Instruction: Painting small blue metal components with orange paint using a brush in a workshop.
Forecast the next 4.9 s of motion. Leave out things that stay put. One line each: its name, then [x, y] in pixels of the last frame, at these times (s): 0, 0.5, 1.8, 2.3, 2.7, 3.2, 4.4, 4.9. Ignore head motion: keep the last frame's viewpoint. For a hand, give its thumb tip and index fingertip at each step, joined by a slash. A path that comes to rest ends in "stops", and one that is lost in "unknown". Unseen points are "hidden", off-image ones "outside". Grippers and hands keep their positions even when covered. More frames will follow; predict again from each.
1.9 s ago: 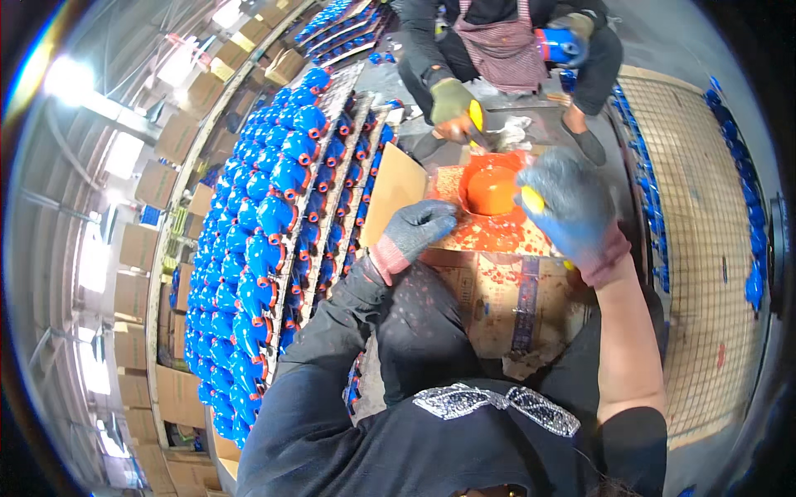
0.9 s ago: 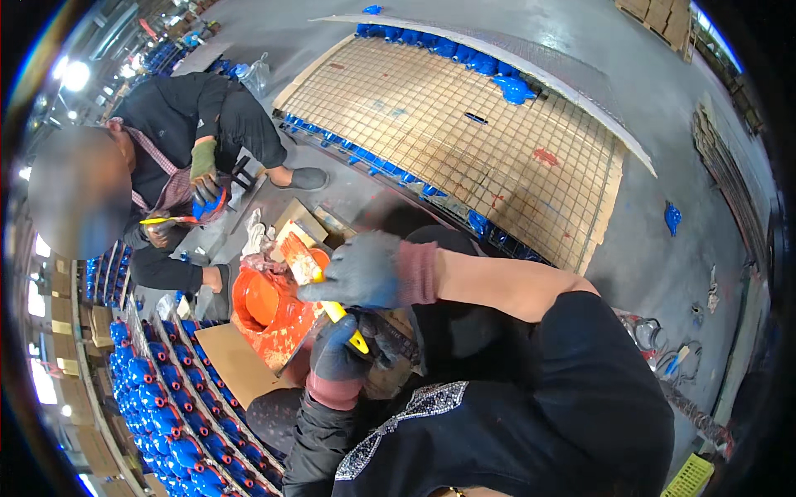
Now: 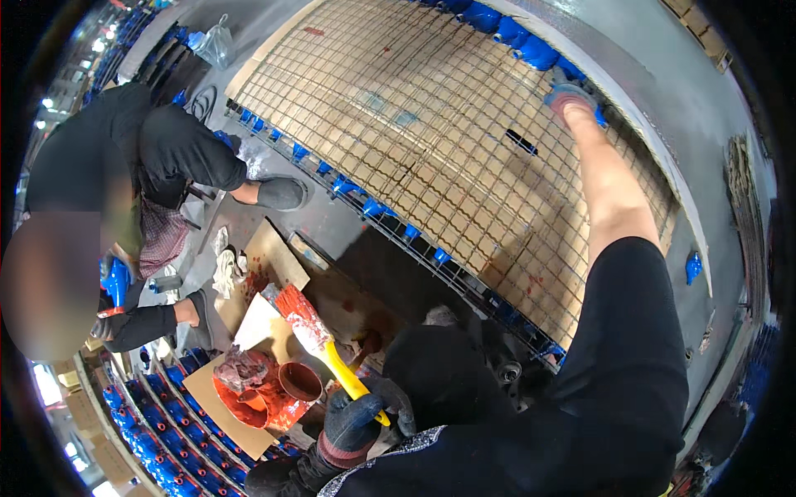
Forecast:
yellow-handled paintbrush: [326, 352] [306, 328] [281, 315] [293, 336] [305, 407] [339, 471] [509, 239] [528, 192]
blue metal housing: [596, 114] [573, 121] [538, 240] [538, 240] [538, 240] [538, 240] [531, 251] [559, 190]
blue metal housing: [570, 70] [566, 74] [495, 185] stops
blue metal housing: [537, 51] [537, 51] [546, 53] [500, 77] [437, 147] [429, 212] stops
blue metal housing: [511, 32] [511, 32] [515, 30] [457, 65] [385, 156] [379, 175] stops
left hand: [372, 401]/[394, 410] [352, 370]/[373, 384] [325, 349]/[350, 355] [337, 382]/[364, 391] [356, 452]/[387, 450] [390, 496]/[410, 488] [332, 485]/[348, 481] [337, 459]/[348, 453]
right hand: [547, 78]/[570, 69] [560, 93]/[563, 88] [505, 49]/[498, 32] [459, 101]/[453, 90] [414, 199]/[397, 182] [431, 264]/[421, 234] [495, 254]/[488, 242] [521, 210]/[520, 202]

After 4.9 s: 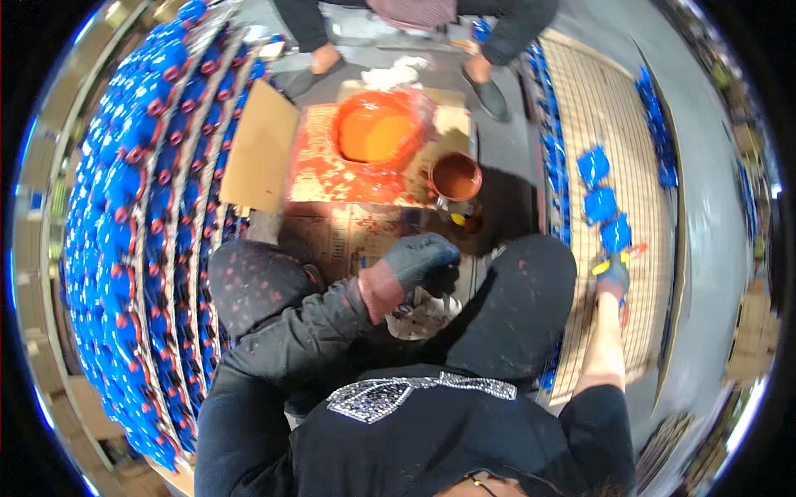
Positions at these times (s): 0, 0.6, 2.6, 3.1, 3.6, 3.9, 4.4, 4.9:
yellow-handled paintbrush: [618, 258] [652, 286] [430, 79] [477, 90] [450, 107] [427, 104] [450, 78] [435, 107]
blue metal housing: [618, 281] [616, 275] [310, 100] [391, 126] [334, 123] [326, 129] [350, 136] [370, 138]
left hand: [442, 257]/[454, 262] [421, 249]/[428, 257] [315, 131]/[278, 87] [376, 162]/[358, 98] [270, 111]/[324, 91] [246, 121]/[323, 94] [339, 142]/[332, 114] [364, 176]/[342, 129]
right hand: [606, 263]/[608, 259] [642, 280]/[648, 275] [413, 103]/[418, 80] [455, 104]/[473, 65] [448, 133]/[465, 94] [464, 134]/[467, 97] [451, 95]/[461, 62] [426, 118]/[434, 87]

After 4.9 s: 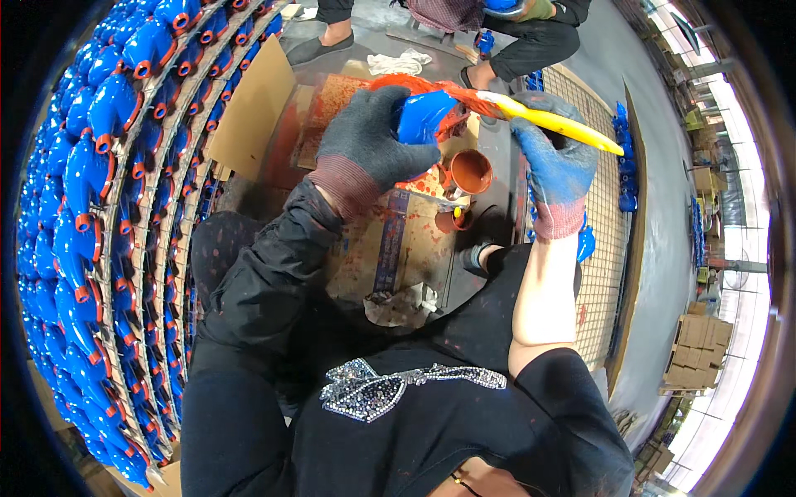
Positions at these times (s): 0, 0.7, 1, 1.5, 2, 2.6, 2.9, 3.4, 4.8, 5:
yellow-handled paintbrush: [525, 114] [499, 108] [515, 103] [535, 96] [522, 120] [509, 113] [491, 114] [522, 110] [487, 176] [497, 156]
blue metal housing: [423, 119] [402, 133] [411, 91] [418, 134] [428, 141] [424, 140] [410, 129] [382, 96] outside outside
left hand: [432, 153]/[413, 103] [360, 98]/[424, 96] [316, 63]/[393, 48] [431, 131]/[422, 107] [442, 165]/[421, 107] [358, 90]/[426, 91] [353, 94]/[422, 95] [325, 76]/[395, 75] outside outside
right hand: [515, 120]/[529, 98] [498, 129]/[508, 103] [512, 116]/[515, 100] [534, 106]/[541, 86] [509, 127]/[517, 106] [514, 136]/[519, 115] [491, 125]/[498, 107] [531, 128]/[535, 107] [491, 205]/[484, 174] [504, 187]/[495, 157]

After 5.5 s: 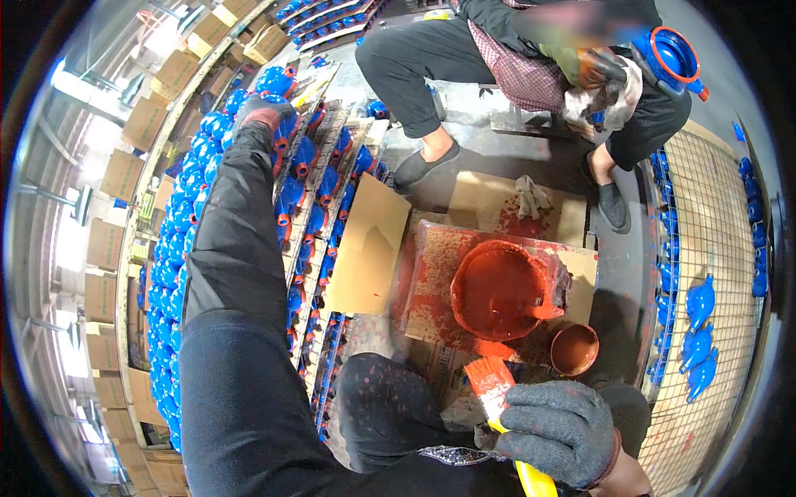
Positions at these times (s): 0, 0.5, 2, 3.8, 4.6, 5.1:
yellow-handled paintbrush: [510, 430] [525, 453] [652, 457] [640, 465] stops
large cardboard sheet: [763, 322] [763, 322] [763, 322] [752, 352] hidden hidden
right hand: [513, 454]/[499, 444] [521, 462]/[511, 452] [646, 436]/[650, 425] [730, 387]/[737, 369] unknown

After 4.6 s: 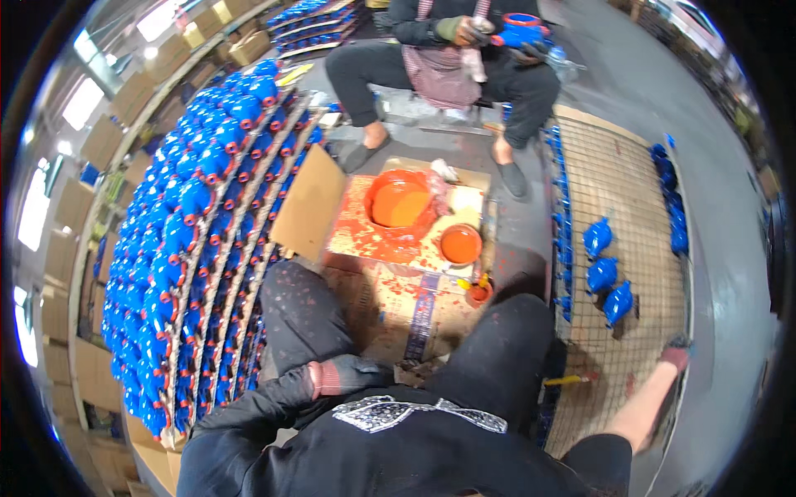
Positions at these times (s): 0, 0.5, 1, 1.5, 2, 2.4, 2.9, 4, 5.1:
large cardboard sheet: [692, 292] [693, 323] [649, 319] [601, 305] [459, 378] stops
left hand: [373, 383]/[390, 383] [333, 397]/[348, 394] [288, 437]/[292, 427] [308, 467]/[313, 455] [318, 472]/[319, 464] [315, 481]/[318, 473] [286, 443]/[295, 437] [302, 411]/[308, 407] [304, 474]/[308, 464]
right hand: [693, 341]/[690, 332] [688, 388]/[683, 385] [641, 372]/[636, 370] [636, 312]/[627, 302] [526, 273]/[524, 249] [485, 274]/[477, 256] [413, 409]/[411, 405] [311, 416]/[307, 404] [297, 418]/[300, 417]

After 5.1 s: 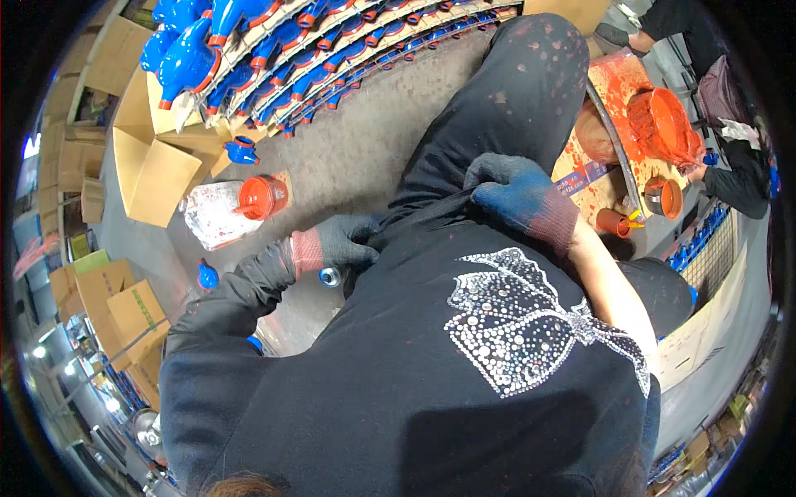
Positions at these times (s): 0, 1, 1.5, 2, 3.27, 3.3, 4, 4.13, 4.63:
large cardboard sheet: [709, 317] [709, 317] [709, 317] [709, 317] [657, 377] [661, 380] [681, 412] [681, 433] [694, 462]
left hand: [377, 258]/[384, 244] [375, 259]/[388, 245] [365, 248]/[381, 240] [462, 195]/[482, 199] [598, 187]/[598, 190] [596, 189]/[596, 192] [603, 184]/[602, 188] [605, 178]/[602, 184] [702, 248]/[682, 270]
right hand: [482, 192]/[472, 190] [489, 215]/[475, 207] [529, 223]/[523, 199] [544, 229]/[535, 205] [615, 374]/[617, 361] [617, 377]/[619, 363] [654, 442]/[658, 431] [655, 454]/[659, 444] outside

